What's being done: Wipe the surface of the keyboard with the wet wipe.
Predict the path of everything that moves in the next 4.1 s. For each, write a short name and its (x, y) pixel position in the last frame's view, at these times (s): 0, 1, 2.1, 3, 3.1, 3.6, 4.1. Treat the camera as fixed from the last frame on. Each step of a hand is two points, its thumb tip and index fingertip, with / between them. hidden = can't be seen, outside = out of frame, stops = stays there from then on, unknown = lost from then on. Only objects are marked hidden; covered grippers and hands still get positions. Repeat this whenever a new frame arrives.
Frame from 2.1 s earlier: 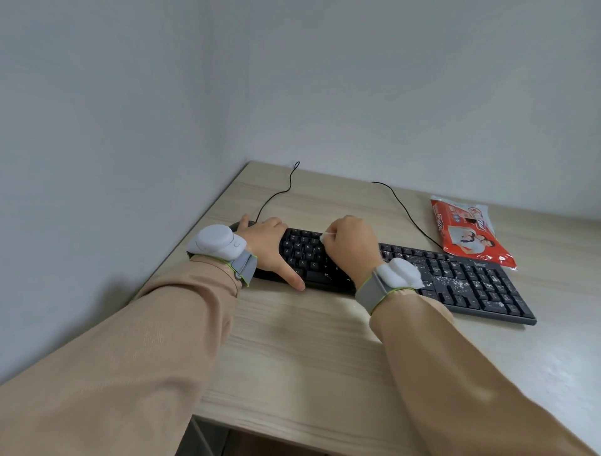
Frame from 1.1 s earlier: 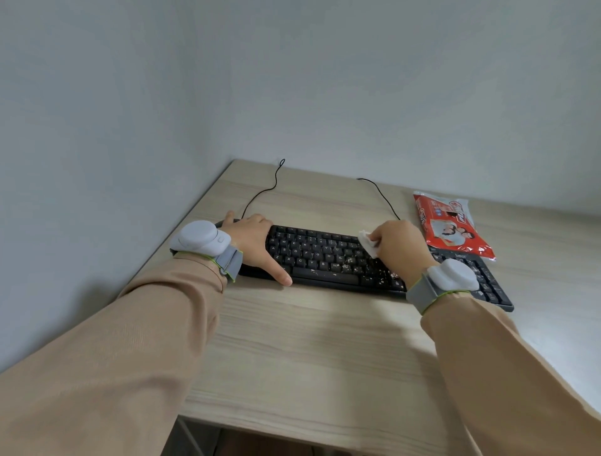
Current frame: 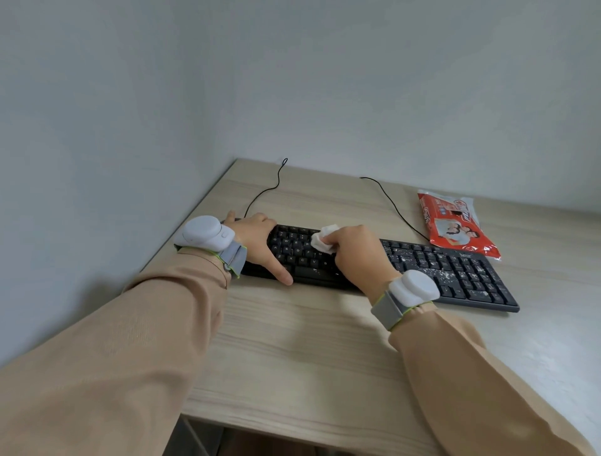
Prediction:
white wet wipe: (324, 239) (300, 241) (296, 249) (302, 249) (305, 257) (371, 269) (304, 251)
left hand: (294, 281)/(276, 229) (293, 281)/(277, 235) (294, 281)/(274, 241) (297, 282)/(276, 243) (297, 281)/(276, 241) (295, 280)/(275, 233) (297, 281)/(277, 239)
right hand: (351, 251)/(333, 251) (307, 247)/(289, 242) (308, 263)/(284, 256) (307, 260)/(286, 254) (318, 270)/(291, 266) (389, 279)/(362, 272) (307, 262)/(289, 257)

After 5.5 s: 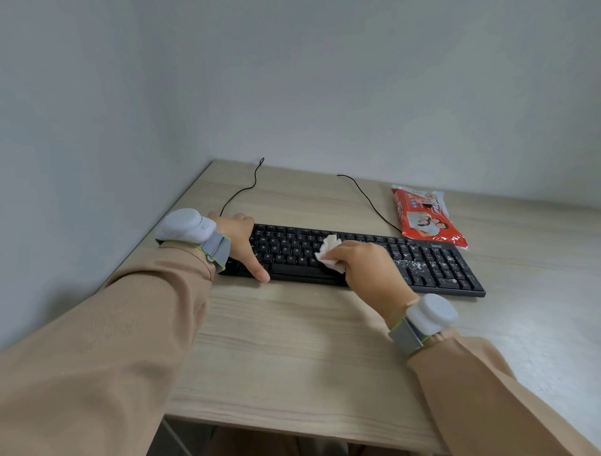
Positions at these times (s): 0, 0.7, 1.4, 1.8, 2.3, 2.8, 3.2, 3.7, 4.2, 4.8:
white wet wipe: (330, 252) (316, 232) (371, 234) (323, 233) (380, 243) (349, 236) (315, 234) (380, 248) (334, 244) (361, 243)
left hand: (270, 279)/(248, 235) (326, 284)/(313, 241) (323, 283)/(307, 234) (323, 283)/(307, 241) (323, 284)/(305, 236) (324, 284)/(306, 239) (324, 284)/(317, 242) (323, 284)/(306, 237) stops
right hand: (339, 261)/(322, 256) (328, 233)/(313, 227) (380, 237)/(369, 230) (341, 238)/(321, 230) (393, 246)/(376, 240) (345, 232)/(346, 237) (329, 243)/(311, 233) (387, 245)/(382, 245) (349, 251)/(329, 245) (373, 253)/(355, 246)

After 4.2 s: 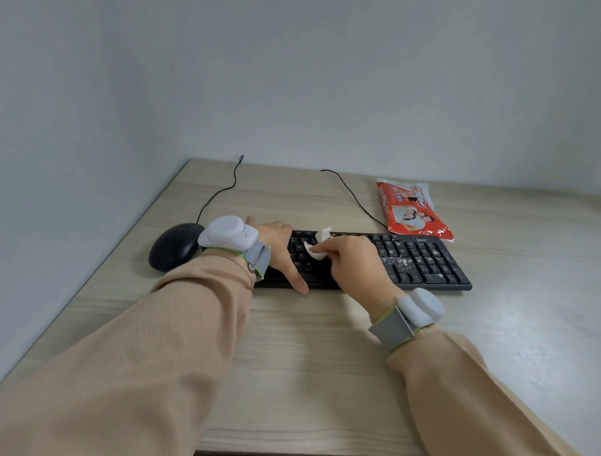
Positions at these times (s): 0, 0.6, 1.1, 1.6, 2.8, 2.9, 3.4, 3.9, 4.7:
white wet wipe: (318, 244) (346, 242) (351, 256) (325, 252) (333, 270) (355, 270) (327, 261) (362, 265) (390, 245)
right hand: (334, 251)/(313, 246) (359, 251)/(341, 245) (375, 273)/(345, 260) (340, 252)/(321, 242) (349, 282)/(319, 276) (371, 282)/(344, 278) (328, 267)/(318, 264) (373, 272)/(355, 270) (405, 250)/(387, 245)

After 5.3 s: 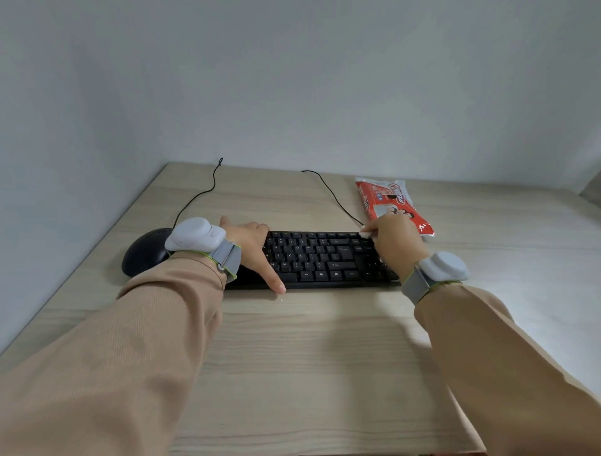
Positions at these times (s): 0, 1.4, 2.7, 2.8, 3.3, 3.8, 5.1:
white wet wipe: (365, 233) (385, 245) (382, 258) (377, 255) (365, 260) (375, 255) (372, 237)
left hand: (286, 287)/(264, 236) (281, 292)/(268, 235) (291, 292)/(268, 233) (312, 291)/(285, 226) (357, 286)/(324, 234) (356, 288)/(325, 232) (353, 287)/(326, 227)
right hand: (378, 235)/(364, 228) (406, 253)/(380, 243) (397, 254)/(378, 252) (390, 251)/(373, 245) (367, 270)/(352, 264) (386, 250)/(371, 248) (388, 242)/(365, 232)

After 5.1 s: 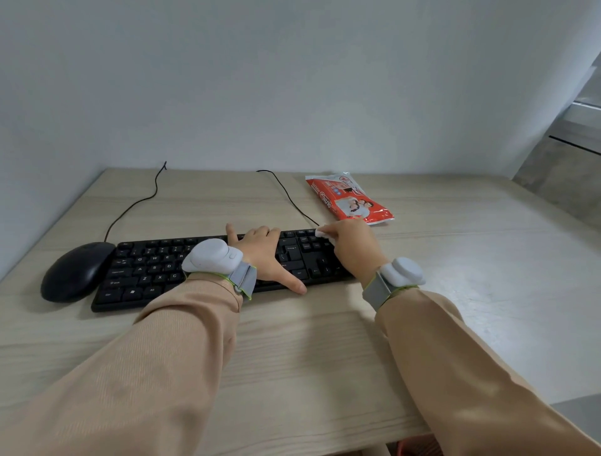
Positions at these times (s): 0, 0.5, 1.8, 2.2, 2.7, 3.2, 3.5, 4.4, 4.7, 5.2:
white wet wipe: (324, 234) (341, 235) (373, 263) (359, 241) (375, 266) (331, 265) (341, 266) (336, 259) (362, 245) (337, 257)
right hand: (340, 238)/(317, 229) (355, 240)/(337, 230) (377, 260)/(369, 256) (364, 239)/(357, 239) (384, 272)/(370, 258) (340, 273)/(321, 262) (352, 287)/(330, 269) (359, 275)/(330, 258) (367, 246)/(359, 243) (359, 265)/(334, 252)

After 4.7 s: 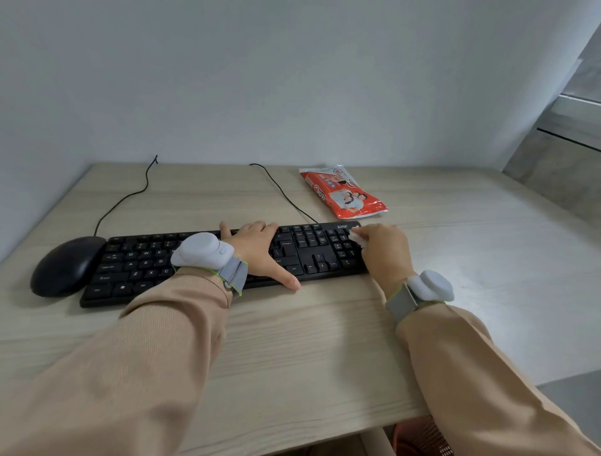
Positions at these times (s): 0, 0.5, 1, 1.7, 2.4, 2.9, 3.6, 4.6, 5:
white wet wipe: (357, 236) (332, 248) (353, 227) (359, 231) (379, 256) (342, 235) (358, 261) (302, 271) (307, 276)
right hand: (362, 237)/(353, 235) (354, 255)/(329, 243) (362, 227)/(352, 220) (372, 240)/(355, 232) (375, 251)/(371, 250) (348, 237)/(338, 233) (362, 253)/(356, 255) (320, 283)/(296, 276) (321, 271)/(303, 272)

